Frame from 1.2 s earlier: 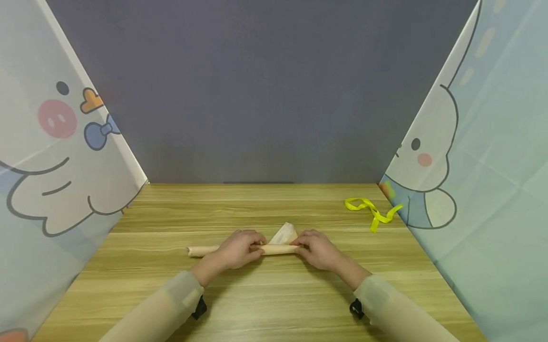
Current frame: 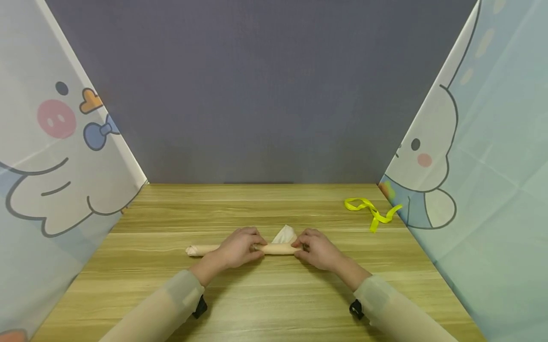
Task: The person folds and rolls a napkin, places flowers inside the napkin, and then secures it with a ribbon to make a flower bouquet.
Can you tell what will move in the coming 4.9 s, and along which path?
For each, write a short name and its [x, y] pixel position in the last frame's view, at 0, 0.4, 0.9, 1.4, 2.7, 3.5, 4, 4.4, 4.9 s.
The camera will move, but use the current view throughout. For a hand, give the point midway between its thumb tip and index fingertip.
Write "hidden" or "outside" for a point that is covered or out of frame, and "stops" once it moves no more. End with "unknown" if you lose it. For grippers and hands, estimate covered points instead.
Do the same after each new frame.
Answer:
peach cloth napkin: [257, 249] [257, 250] [255, 250] [255, 250] [254, 249] [254, 246] [254, 243] [256, 240] [263, 237]
left hand: [263, 255] [263, 252] [262, 254] [263, 255] [264, 254] [264, 248] [264, 247] [260, 243] [260, 243]
right hand: [294, 256] [294, 251] [295, 251] [295, 253] [294, 254] [294, 247] [294, 250] [293, 255] [285, 266]

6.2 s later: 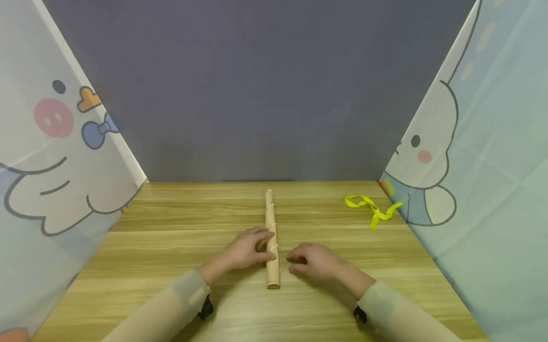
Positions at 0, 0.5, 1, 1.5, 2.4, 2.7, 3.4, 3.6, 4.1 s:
yellow ribbon: [372, 207] [372, 207] [372, 207] [370, 205] [320, 216] [302, 223] [288, 214] [285, 212] [279, 218]
left hand: [273, 248] [270, 248] [259, 248] [259, 250] [270, 239] [286, 234] [281, 231] [270, 224] [269, 218]
right hand: [288, 269] [328, 236] [367, 214] [375, 212] [328, 208] [306, 208] [320, 190] [324, 202] [313, 224]

